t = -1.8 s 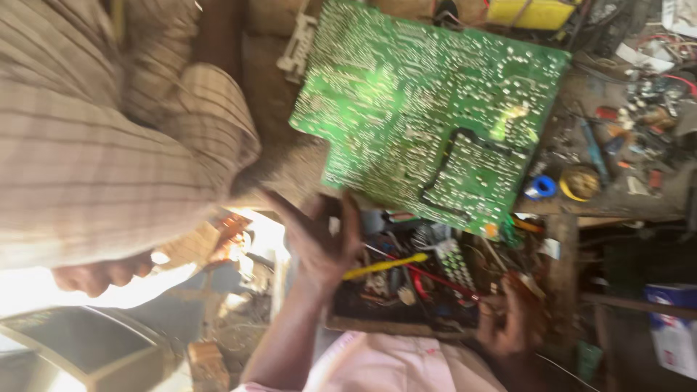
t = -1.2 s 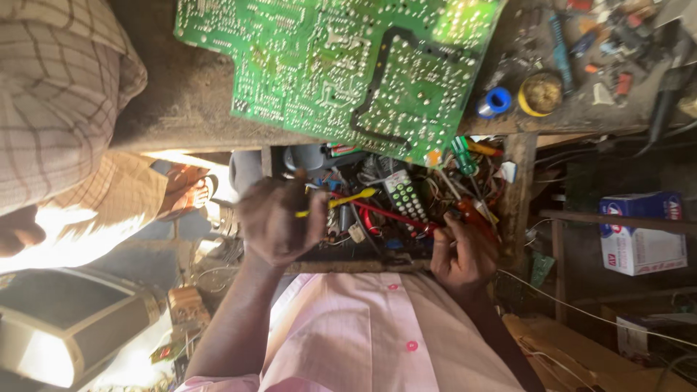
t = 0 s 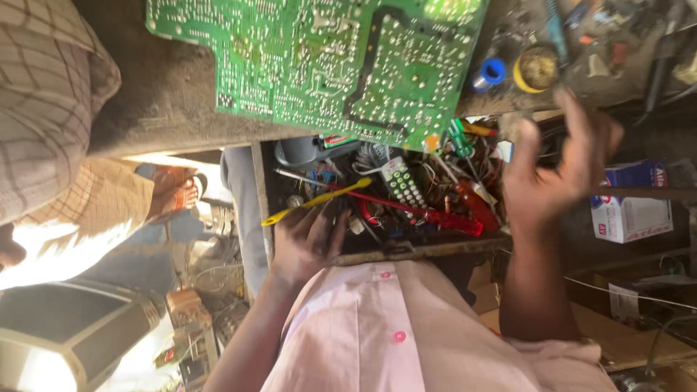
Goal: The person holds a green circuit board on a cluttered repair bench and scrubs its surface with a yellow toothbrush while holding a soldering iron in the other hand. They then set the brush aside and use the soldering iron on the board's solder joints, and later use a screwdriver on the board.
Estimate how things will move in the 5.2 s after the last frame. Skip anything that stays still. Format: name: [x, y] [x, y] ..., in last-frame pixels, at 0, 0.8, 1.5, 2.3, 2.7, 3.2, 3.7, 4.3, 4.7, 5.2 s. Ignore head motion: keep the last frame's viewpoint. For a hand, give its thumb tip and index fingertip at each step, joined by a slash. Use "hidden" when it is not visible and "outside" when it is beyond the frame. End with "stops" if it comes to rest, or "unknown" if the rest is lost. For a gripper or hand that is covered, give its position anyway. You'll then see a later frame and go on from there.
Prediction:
yellow toothbrush: [316, 201] [307, 188] [310, 167] [314, 168] [314, 168] [317, 170] [307, 191] [299, 213] [300, 210] [304, 201]
black-handled soldering iron: [662, 57] [662, 57] [662, 57] [662, 57] [662, 57] [662, 57] [662, 57] [668, 68] [689, 80] outside
left hand: [341, 216]/[336, 202] [336, 202]/[328, 176] [330, 197]/[331, 171] [337, 211]/[323, 185] [311, 198]/[288, 176] [317, 196]/[328, 163] [301, 210]/[313, 177] [305, 222]/[298, 198] [306, 217]/[295, 191] [305, 220]/[306, 204]
right hand: [523, 125]/[556, 101] [420, 226]/[429, 204] [435, 215]/[445, 200] [513, 246]/[529, 183] [510, 192]/[538, 161] [472, 194]/[486, 177] [513, 186]/[526, 173] [623, 106]/[660, 93] [670, 109]/[691, 104] outside

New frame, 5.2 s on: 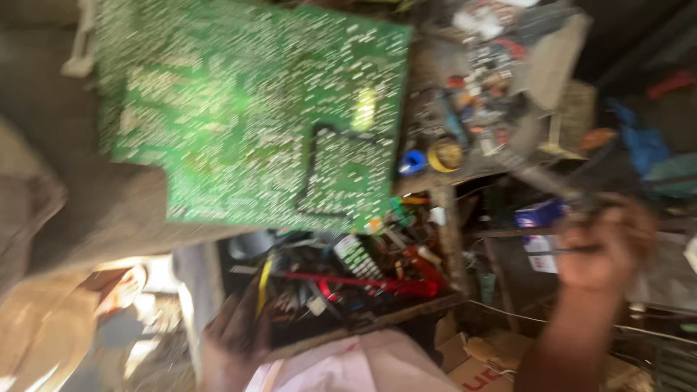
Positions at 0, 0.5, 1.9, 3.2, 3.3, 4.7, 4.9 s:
yellow toothbrush: [262, 289] [261, 295] [262, 294] [305, 216] [321, 201] [375, 209] [379, 251]
black-handled soldering iron: [572, 196] [569, 180] [461, 168] [458, 182] [459, 183] [545, 171] [488, 179]
left hand: [265, 307]/[264, 292] [269, 304]/[256, 283] [270, 304]/[256, 279] [315, 237]/[299, 194] [327, 220]/[317, 176] [340, 216]/[343, 231] [363, 259]/[366, 267]
right hand: [614, 216]/[610, 207] [614, 198]/[606, 201] [513, 166]/[513, 168] [493, 181]/[498, 173] [493, 185]/[498, 177] [595, 194]/[582, 197] [538, 183]/[529, 191]

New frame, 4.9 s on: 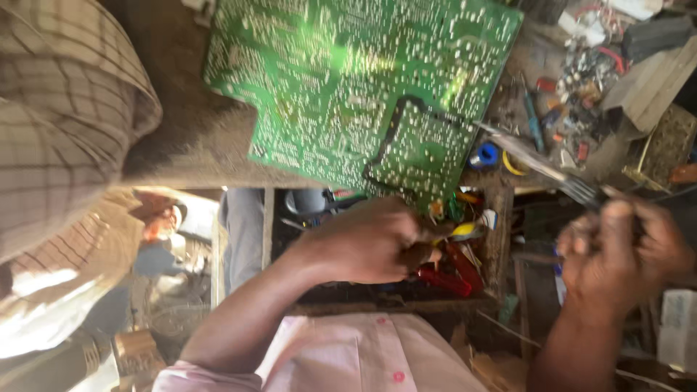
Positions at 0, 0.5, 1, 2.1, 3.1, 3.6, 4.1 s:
yellow toothbrush: [433, 235] [341, 204] [320, 200] [294, 175] [412, 161] [420, 167] [438, 211]
black-handled soldering iron: [572, 185] [549, 171] [553, 159] [560, 108] [550, 142] [544, 153] [677, 153]
left hand: [416, 238]/[416, 248] [344, 227]/[340, 187] [326, 219]/[309, 183] [344, 198]/[268, 152] [414, 182]/[413, 134] [408, 204]/[418, 135] [414, 201]/[414, 207]
right hand: [617, 204]/[604, 210] [597, 175]/[587, 181] [601, 160]/[597, 161] [594, 92]/[591, 84] [583, 142]/[584, 133] [572, 148]/[573, 142] outside

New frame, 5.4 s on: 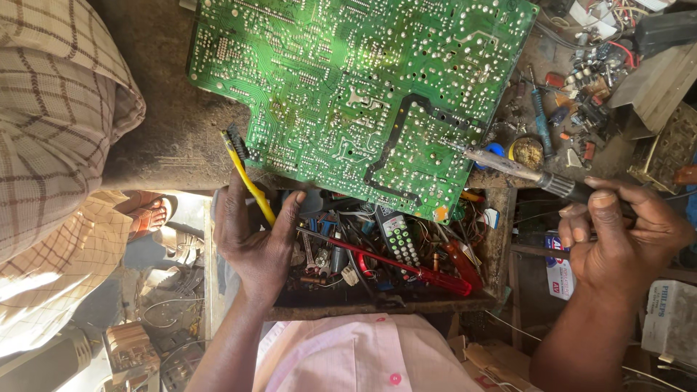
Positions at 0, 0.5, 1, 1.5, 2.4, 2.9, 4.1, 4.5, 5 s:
yellow toothbrush: [248, 181] [241, 179] [242, 175] [245, 176] [413, 166] [429, 207] [256, 191] stops
black-handled soldering iron: [550, 183] [553, 177] [556, 168] [517, 219] [502, 211] [641, 244] [532, 213] [528, 213] [522, 213]
left hand: [295, 198]/[243, 164] [298, 193]/[233, 163] [300, 188]/[237, 154] [283, 186]/[236, 156] [405, 182]/[419, 135] [402, 204]/[403, 214] [284, 207]/[248, 171] stops
right hand: [598, 191]/[586, 194] [604, 186]/[597, 188] [605, 176]/[612, 165] [540, 237]/[549, 232] [522, 232]/[531, 222] [648, 281]/[632, 270] [571, 231]/[559, 228] [566, 234]/[553, 232] [557, 237]/[550, 231]

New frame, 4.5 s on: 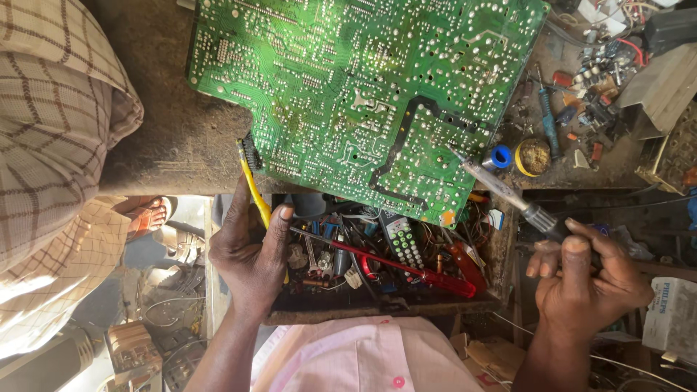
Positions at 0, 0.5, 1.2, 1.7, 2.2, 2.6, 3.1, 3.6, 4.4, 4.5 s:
yellow toothbrush: [256, 194] [257, 195] [312, 190] [393, 180] [420, 172] [432, 198] [362, 180] [294, 163] [260, 159] [264, 159]
black-handled soldering iron: [536, 216] [530, 216] [545, 196] [538, 195] [526, 200] [658, 228] [547, 214] [538, 211] [540, 205] [541, 203]
left hand: [285, 211]/[245, 174] [285, 211]/[248, 173] [320, 209]/[302, 166] [400, 194]/[395, 149] [398, 215]/[424, 138] [423, 208]/[424, 212] [369, 199]/[367, 160] [303, 186]/[285, 147] [271, 175]/[245, 138] [273, 175]/[244, 136]
right hand: [575, 237]/[562, 235] [566, 240]/[559, 234] [586, 206]/[592, 198] [570, 207]/[576, 200] [556, 217]/[557, 211] [695, 271]/[666, 274] [584, 234]/[573, 232] [577, 235]/[566, 231] [572, 218]/[569, 216] [571, 218]/[571, 214]

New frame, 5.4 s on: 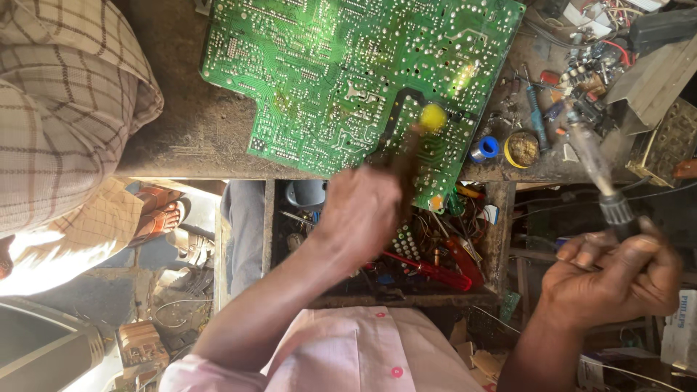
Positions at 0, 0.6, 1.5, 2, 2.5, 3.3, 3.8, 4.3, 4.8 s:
yellow toothbrush: [408, 156] [262, 156] [258, 159] [259, 159] [257, 160] [284, 168] [398, 158] [414, 162] [416, 145]
black-handled soldering iron: [613, 205] [540, 191] [565, 134] [564, 122] [557, 95] [559, 111] [555, 125] [548, 139] [672, 154]
left hand: [411, 192]/[420, 160] [298, 171]/[258, 132] [316, 185]/[261, 134] [316, 183]/[260, 134] [317, 183]/[259, 136] [304, 184]/[266, 144] [406, 178]/[402, 130] [394, 201]/[413, 132] [414, 186]/[431, 168]
right hand: [642, 236]/[618, 234] [580, 208]/[568, 208] [621, 126]/[612, 130] [617, 102]/[604, 100] [557, 67]/[546, 62] [581, 96]/[576, 89] [588, 118]/[586, 106] [588, 139]/[586, 125] outside/[691, 192]

